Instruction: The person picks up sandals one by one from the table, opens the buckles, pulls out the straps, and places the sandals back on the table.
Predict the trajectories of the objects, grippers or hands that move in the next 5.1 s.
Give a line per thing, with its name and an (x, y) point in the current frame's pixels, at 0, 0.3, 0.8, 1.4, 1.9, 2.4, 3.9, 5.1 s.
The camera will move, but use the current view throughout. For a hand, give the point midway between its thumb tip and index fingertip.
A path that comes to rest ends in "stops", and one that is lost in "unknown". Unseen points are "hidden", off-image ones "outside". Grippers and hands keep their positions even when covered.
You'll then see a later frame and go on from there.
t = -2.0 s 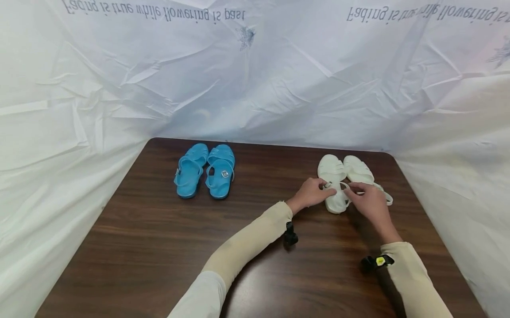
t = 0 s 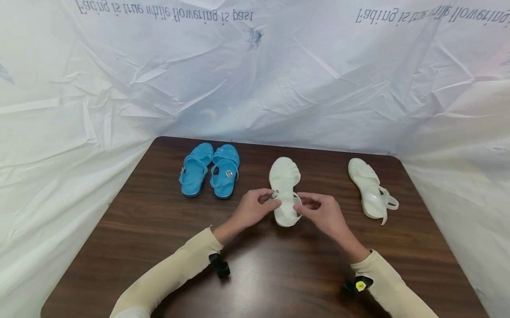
white sandal: (284, 190) (275, 201) (268, 217) stops
left hand: (280, 197) (270, 208) (263, 225) (261, 227) (256, 230) (255, 234) (255, 230) (255, 229)
right hand: (297, 202) (286, 214) (279, 230) (279, 223) (259, 220) (260, 228) (257, 230) (255, 230)

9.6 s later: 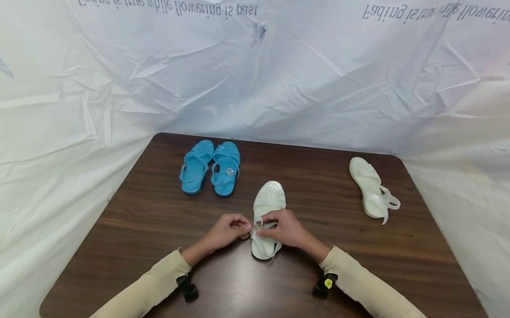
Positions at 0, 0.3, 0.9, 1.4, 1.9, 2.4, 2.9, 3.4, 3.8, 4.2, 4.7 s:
left hand: (253, 230) (254, 233) (255, 230) (256, 230) (258, 226) (260, 223) (258, 219) (243, 227) (242, 233) (254, 220) (265, 226)
right hand: (258, 231) (258, 231) (258, 232) (257, 233) (256, 231) (257, 232) (259, 232) (258, 228) (264, 224) stops

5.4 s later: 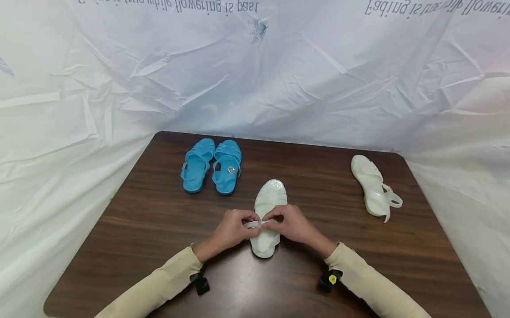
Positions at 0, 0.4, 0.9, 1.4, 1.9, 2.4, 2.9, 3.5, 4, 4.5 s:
right hand: (264, 227) (270, 226) (275, 222) (261, 223) (266, 227) (270, 229) (278, 227) (289, 222) (276, 207) (269, 205)

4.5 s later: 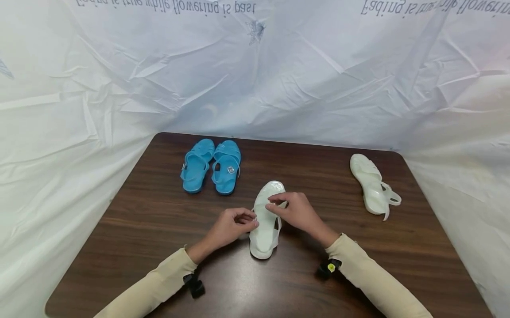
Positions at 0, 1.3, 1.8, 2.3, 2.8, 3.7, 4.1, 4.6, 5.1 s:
white sandal: (266, 219) (268, 220) (272, 216) (295, 200) (323, 190) (348, 183) (350, 183) (345, 182) (343, 182)
left hand: (259, 222) (260, 225) (265, 220) (285, 203) (311, 189) (339, 180) stops
right hand: (269, 205) (275, 234) (281, 227) (303, 209) (332, 192) (376, 180) (395, 180) (390, 186) (392, 188)

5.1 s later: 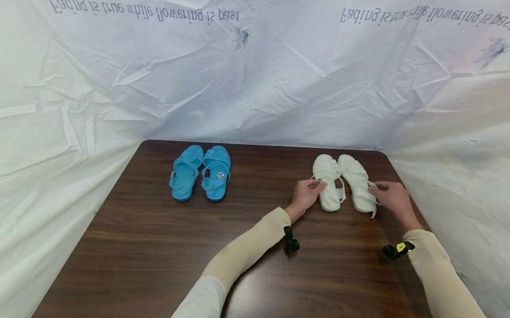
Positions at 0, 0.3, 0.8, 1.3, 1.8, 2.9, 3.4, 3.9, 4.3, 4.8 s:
white sandal: (358, 183) (358, 183) (361, 181) (366, 170) (336, 169) (280, 192) (269, 210) (267, 216) stops
left hand: (329, 183) (328, 183) (332, 173) (350, 168) (342, 172) (281, 201) (270, 217) (267, 224) (263, 220) (286, 213)
right hand: (377, 186) (378, 186) (384, 179) (391, 166) (360, 165) (294, 198) (283, 214) (279, 223) (282, 222) (285, 233)

